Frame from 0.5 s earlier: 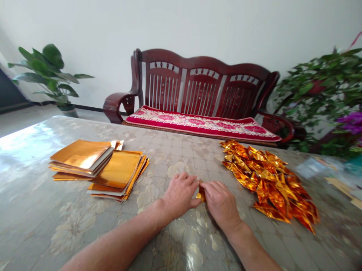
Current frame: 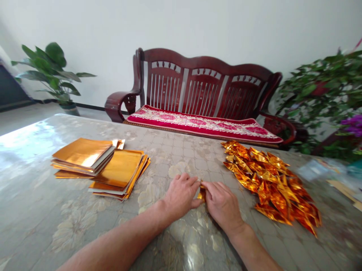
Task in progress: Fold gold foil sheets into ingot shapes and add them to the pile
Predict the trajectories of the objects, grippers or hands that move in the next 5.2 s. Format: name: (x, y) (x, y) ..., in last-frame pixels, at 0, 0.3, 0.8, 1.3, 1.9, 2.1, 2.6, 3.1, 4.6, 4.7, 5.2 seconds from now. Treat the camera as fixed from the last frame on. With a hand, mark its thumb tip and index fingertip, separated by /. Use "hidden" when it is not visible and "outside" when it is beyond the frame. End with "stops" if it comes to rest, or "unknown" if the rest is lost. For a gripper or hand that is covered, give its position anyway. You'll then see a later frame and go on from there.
left hand: (201, 198)/(200, 187) (201, 199)/(201, 189) (201, 198)/(201, 190) (201, 200)/(201, 190) (201, 199)/(200, 191) (202, 198)/(200, 191) (202, 195)/(199, 193) (198, 195)/(195, 184) (196, 196)/(192, 187) (194, 193)/(190, 183) (191, 190)/(187, 182)
right hand: (208, 188)/(201, 185) (208, 188)/(202, 183) (209, 186)/(199, 181) (207, 185)/(200, 183) (205, 185)/(200, 182) (208, 184)/(201, 179) (207, 185)/(207, 175) (207, 186)/(204, 182) (210, 192)/(208, 187) (209, 193)/(210, 189) (202, 196)/(206, 187)

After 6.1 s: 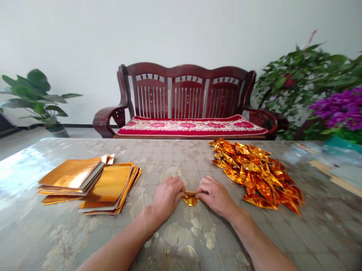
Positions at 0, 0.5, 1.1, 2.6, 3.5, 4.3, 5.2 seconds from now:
folded gold foil sheet: (190, 198) (191, 199) (191, 200) (192, 197) (191, 184) (187, 177) (186, 188)
left hand: (183, 191)/(183, 195) (186, 198)/(182, 202) (186, 197)/(185, 192) (191, 193)/(190, 199) (182, 181)/(185, 185) (181, 180)/(182, 178) (182, 184)/(184, 186)
right hand: (197, 193)/(196, 197) (197, 194)/(196, 199) (198, 197)/(202, 196) (195, 188)/(193, 189) (200, 179)/(199, 181) (200, 184)/(198, 192) (194, 184)/(195, 175)

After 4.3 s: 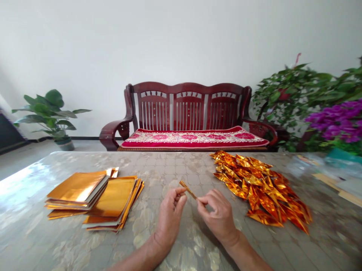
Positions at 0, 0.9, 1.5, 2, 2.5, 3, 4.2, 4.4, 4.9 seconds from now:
folded gold foil sheet: (188, 190) (187, 202) (192, 214) (192, 216) (191, 217) (187, 215) (197, 199) (193, 198) (188, 197)
left hand: (182, 194)/(184, 191) (184, 198)/(186, 200) (187, 200)/(188, 207) (189, 196)/(188, 205) (187, 192)/(185, 204) (186, 196)/(187, 204) (188, 204)/(193, 207) (182, 198)/(185, 200) (179, 196)/(177, 192)
right hand: (201, 198)/(200, 207) (195, 198)/(196, 189) (195, 199)/(192, 202) (195, 204)/(186, 197) (193, 207)/(182, 199) (189, 202)/(189, 208) (201, 187)/(202, 192) (200, 190)/(201, 193) (198, 196)/(200, 199)

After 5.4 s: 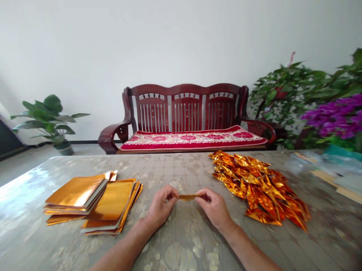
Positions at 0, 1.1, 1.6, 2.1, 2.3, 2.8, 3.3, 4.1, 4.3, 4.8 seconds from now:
left hand: (175, 197)/(177, 200) (176, 197)/(180, 199) (176, 198)/(181, 199) (176, 197)/(184, 198) (176, 197)/(182, 199) (178, 198)/(182, 202) (182, 201)/(185, 203) (184, 203)/(187, 204) stops
right hand: (197, 198)/(196, 198) (199, 200)/(191, 198) (200, 201)/(188, 198) (200, 200)/(188, 198) (199, 201)/(188, 199) (196, 202)/(191, 203) (197, 201)/(192, 202) (195, 203)/(189, 204) (195, 203)/(189, 204) (193, 204)/(187, 206)

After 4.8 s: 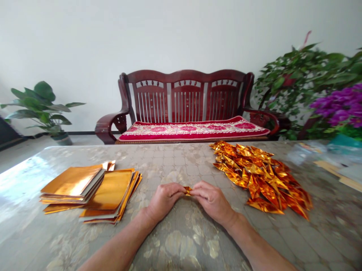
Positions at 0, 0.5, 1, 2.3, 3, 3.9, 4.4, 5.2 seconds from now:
left hand: (183, 192)/(188, 195) (183, 191)/(186, 195) (184, 192)/(186, 195) (183, 191)/(186, 195) (186, 194)/(189, 197) (185, 190)/(186, 188) stops

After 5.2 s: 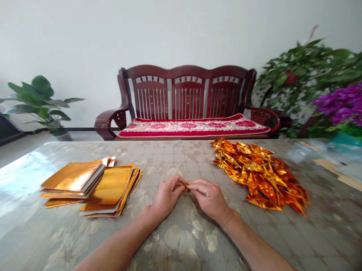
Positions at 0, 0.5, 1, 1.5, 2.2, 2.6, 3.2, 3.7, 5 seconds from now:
right hand: (194, 189)/(184, 188) (200, 188)/(186, 183) (197, 186)/(189, 182) (199, 184)/(191, 182) (195, 187)/(188, 185) (195, 187)/(188, 186) (194, 187)/(187, 187) (194, 187)/(186, 186) (197, 185)/(187, 184)

